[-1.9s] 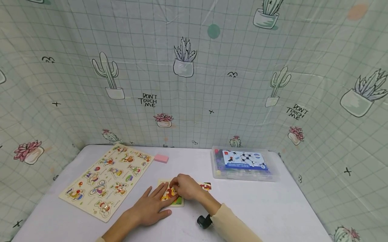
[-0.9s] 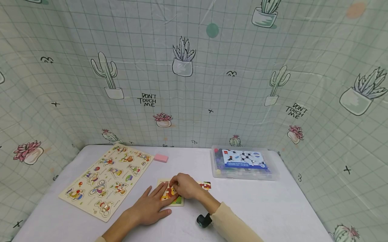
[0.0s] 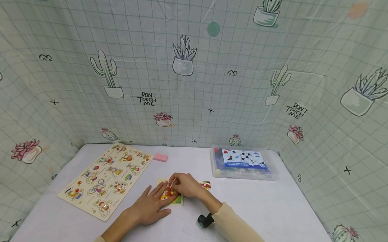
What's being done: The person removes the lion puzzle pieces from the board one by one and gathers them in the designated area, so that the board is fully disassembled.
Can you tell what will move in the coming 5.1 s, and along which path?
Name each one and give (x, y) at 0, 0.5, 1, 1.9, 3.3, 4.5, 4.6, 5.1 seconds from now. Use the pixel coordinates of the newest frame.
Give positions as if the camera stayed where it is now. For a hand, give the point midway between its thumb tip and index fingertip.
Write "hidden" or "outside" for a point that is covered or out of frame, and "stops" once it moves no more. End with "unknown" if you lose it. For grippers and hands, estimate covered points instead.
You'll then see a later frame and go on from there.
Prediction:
red and yellow lion mane puzzle piece: (170, 189) (171, 189) (185, 187) (198, 193) stops
right hand: (173, 184) (173, 183) (188, 181) (202, 188) (202, 189) (190, 187) (185, 188) (178, 191)

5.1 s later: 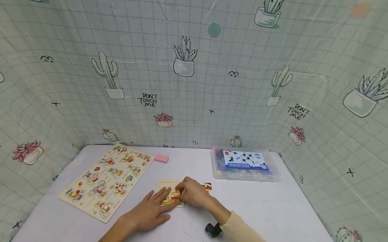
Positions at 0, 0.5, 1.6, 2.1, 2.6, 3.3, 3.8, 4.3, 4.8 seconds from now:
cream and yellow lion face puzzle piece: (177, 193) (177, 193) (176, 194) (176, 193) (180, 191) (203, 191) (208, 195) stops
right hand: (179, 192) (179, 193) (179, 192) (179, 190) (183, 188) (205, 187) (210, 191) stops

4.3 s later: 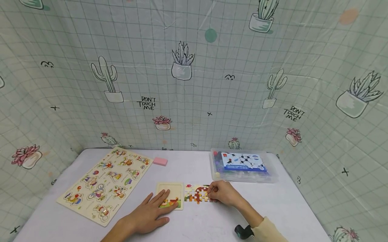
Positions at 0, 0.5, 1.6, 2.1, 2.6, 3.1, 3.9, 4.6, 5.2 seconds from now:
green and orange corner puzzle piece: (164, 203) (164, 203) (164, 203) (164, 203) (164, 203) (164, 203) (162, 203) (162, 200) (180, 198)
right hand: (209, 194) (209, 194) (208, 196) (204, 190) (175, 193) (166, 196) (166, 196) (164, 194) (181, 193)

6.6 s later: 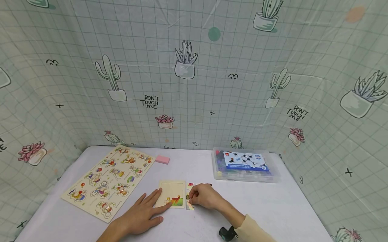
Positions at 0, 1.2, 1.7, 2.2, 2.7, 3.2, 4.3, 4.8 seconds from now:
green and yellow lion paws puzzle piece: (172, 200) (172, 200) (172, 200) (172, 200) (171, 201) (170, 200) (201, 204) (201, 206)
right hand: (192, 200) (192, 199) (181, 195) (173, 197) (173, 197) (172, 197) (201, 199) (202, 202)

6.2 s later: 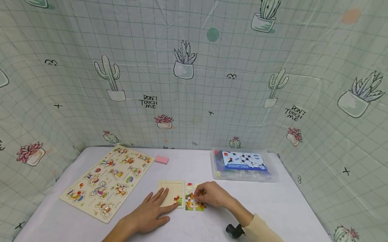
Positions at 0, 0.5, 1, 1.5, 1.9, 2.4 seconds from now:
right hand: (197, 198) (182, 197) stops

